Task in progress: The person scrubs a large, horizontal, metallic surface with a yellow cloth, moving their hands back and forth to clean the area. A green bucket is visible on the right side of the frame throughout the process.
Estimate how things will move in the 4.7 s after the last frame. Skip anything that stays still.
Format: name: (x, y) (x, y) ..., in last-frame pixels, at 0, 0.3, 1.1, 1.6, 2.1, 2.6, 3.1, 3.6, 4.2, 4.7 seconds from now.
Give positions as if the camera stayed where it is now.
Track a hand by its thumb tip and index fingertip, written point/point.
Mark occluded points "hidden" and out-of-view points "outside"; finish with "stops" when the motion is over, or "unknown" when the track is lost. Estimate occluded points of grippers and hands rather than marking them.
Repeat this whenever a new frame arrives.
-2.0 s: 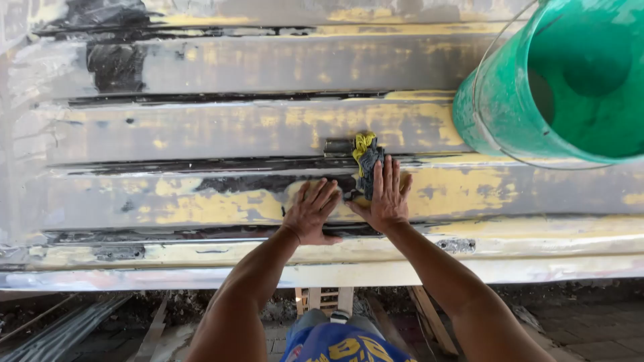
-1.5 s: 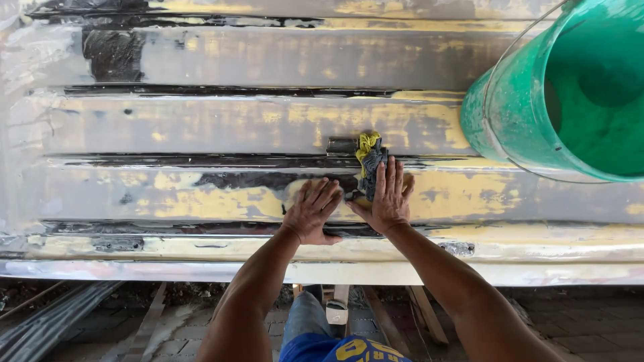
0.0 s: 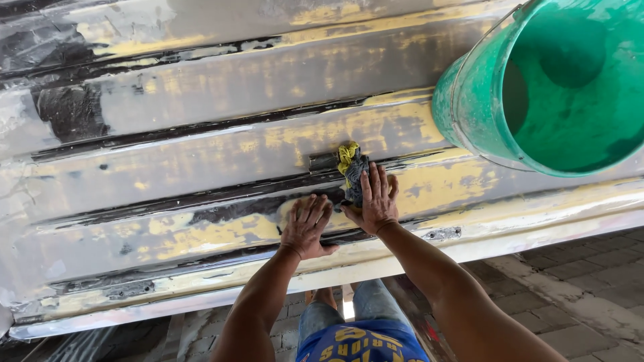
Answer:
yellow and gray cloth: (352, 169) (352, 169) (352, 169) (347, 159) (384, 117) (365, 115) (365, 112) (359, 118) (366, 121) (359, 121)
small dark sanding block: (323, 162) (323, 162) (323, 162) (318, 164) (299, 151) (344, 99) (346, 96) (327, 89) (362, 83) (310, 67)
left hand: (336, 250)/(328, 204) (337, 250)/(327, 206) (337, 243)/(326, 208) (327, 179)/(328, 163) (300, 161)/(299, 147) (340, 109)/(342, 93) (347, 106)/(347, 90) (326, 98)/(333, 85) (342, 85)/(354, 75) (302, 72)/(311, 58)
right hand: (345, 208)/(365, 171) (344, 209)/(364, 173) (342, 210)/(361, 174) (343, 182)/(335, 164) (363, 128)/(379, 103) (342, 132)/(355, 99) (339, 139)/(353, 99) (342, 136)/(351, 103) stops

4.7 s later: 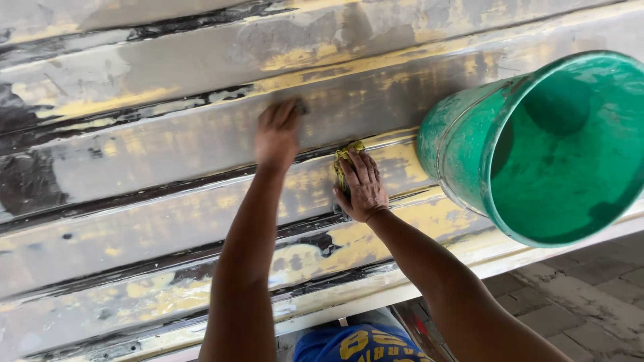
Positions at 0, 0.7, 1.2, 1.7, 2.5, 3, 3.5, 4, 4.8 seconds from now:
yellow and gray cloth: (348, 163) (348, 162) (348, 165) (347, 172) (365, 93) (368, 87) stops
small dark sanding block: (293, 109) (347, 82) (353, 87) (287, 102) (311, 87) (285, 92) (287, 98) (276, 95) (353, 78)
left hand: (288, 124)/(297, 110) (335, 96)/(343, 86) (347, 102)/(352, 92) (283, 117)/(288, 102) (307, 104)/(313, 88) (279, 106)/(284, 91) (288, 107)/(292, 98) (274, 105)/(280, 92) (350, 93)/(355, 79)
right hand: (337, 189)/(343, 157) (337, 188)/(343, 157) (337, 192)/(343, 160) (344, 186)/(344, 165) (343, 103)/(365, 76) (349, 99)/(368, 73) (351, 99)/(370, 73) (352, 99)/(368, 72) (356, 96)/(372, 70)

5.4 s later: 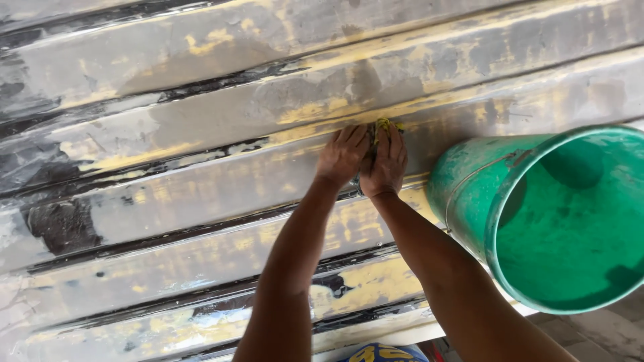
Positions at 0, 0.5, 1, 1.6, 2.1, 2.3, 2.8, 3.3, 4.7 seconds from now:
small dark sanding block: (364, 133) (347, 139) (313, 146) (334, 139) (299, 146) (362, 133) (360, 134) (342, 136) (334, 138)
left hand: (356, 150)/(362, 137) (344, 155)/(351, 141) (310, 160)/(317, 149) (331, 153)/(338, 142) (297, 159)/(304, 148) (354, 148)/(362, 137) (356, 151)/(362, 142) (337, 150)/(346, 140) (327, 154)/(337, 140)

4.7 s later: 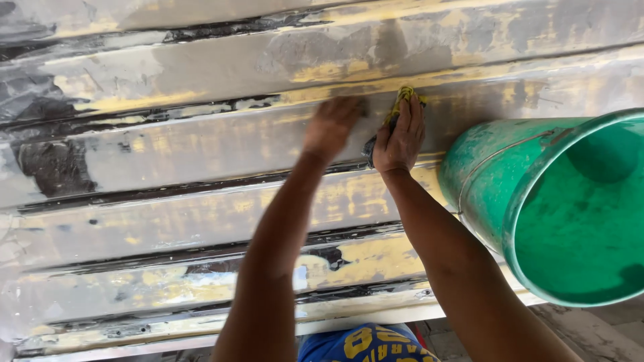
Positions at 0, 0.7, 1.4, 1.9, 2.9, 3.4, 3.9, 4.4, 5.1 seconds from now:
yellow and gray cloth: (399, 111) (334, 109) (416, 195) (418, 196) stops
small dark sanding block: (353, 108) (300, 180) (272, 173) (312, 171) (403, 162) (334, 165) (270, 163) (282, 162) (262, 145)
left hand: (344, 124)/(356, 109) (307, 192)/(303, 179) (274, 182)/(276, 174) (310, 182)/(317, 176) (393, 173)/(403, 164) (333, 171)/(343, 164) (271, 176)/(278, 169) (290, 176)/(294, 168) (267, 155)/(266, 149)
right hand: (385, 127)/(404, 100) (316, 122)/(326, 97) (400, 204)/(418, 188) stops

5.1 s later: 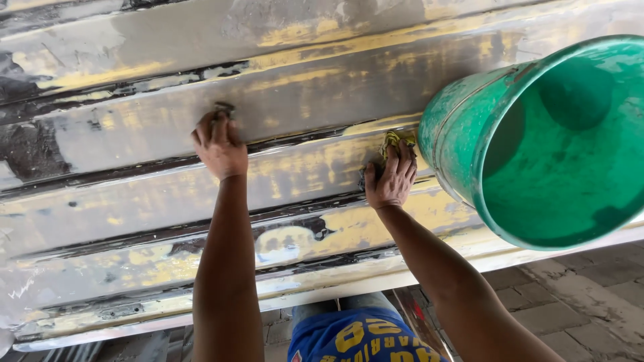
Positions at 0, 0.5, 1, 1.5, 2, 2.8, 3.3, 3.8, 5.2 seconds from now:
yellow and gray cloth: (392, 151) (390, 151) (391, 151) (389, 151) (389, 156) (209, 173) (265, 181) (268, 182) (271, 184)
small dark sanding block: (221, 112) (260, 102) (314, 97) (342, 97) (294, 120) (137, 212) (207, 152) (227, 152) (198, 161)
left hand: (229, 123)/(227, 116) (267, 114)/(271, 103) (311, 114)/(318, 96) (338, 110)/(344, 92) (285, 137)/(291, 127) (150, 212)/(140, 211) (215, 164)/(221, 161) (232, 165)/(236, 166) (206, 166)/(209, 171)
right hand: (369, 165)/(391, 144) (371, 165)/(391, 145) (368, 167)/(390, 146) (367, 166)/(387, 144) (376, 165)/(389, 148) (223, 182)/(199, 171) (268, 207)/(260, 180) stops

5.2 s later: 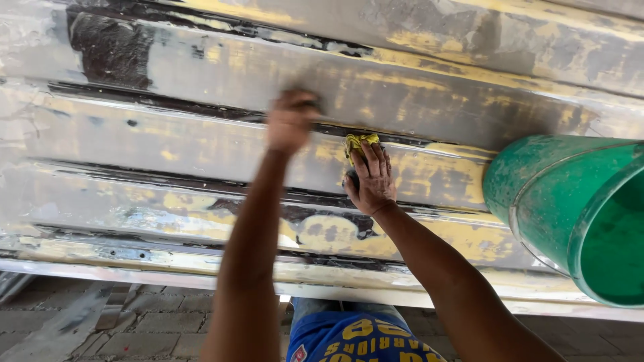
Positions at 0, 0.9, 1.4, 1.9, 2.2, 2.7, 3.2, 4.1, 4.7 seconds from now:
yellow and gray cloth: (359, 153) (359, 151) (362, 152) (367, 154) (365, 152) (364, 153) (363, 150) (363, 150) (396, 141)
small dark sanding block: (306, 102) (278, 99) (335, 105) (368, 116) (239, 76) (246, 54) (254, 46) (354, 112) (302, 115)
left hand: (311, 110)/(312, 116) (283, 108)/(286, 110) (332, 122)/(340, 124) (366, 136)/(373, 131) (251, 89)/(253, 78) (255, 66)/(253, 58) (264, 60)/(265, 55) (345, 124)/(351, 125) (304, 128)/(313, 119)
right hand: (348, 176)/(354, 148) (348, 176)/(354, 150) (348, 177)/(355, 150) (350, 177)/(357, 149) (350, 177)/(357, 151) (351, 177)/(358, 150) (352, 176)/(358, 150) (351, 178)/(357, 150) (398, 146)/(402, 129)

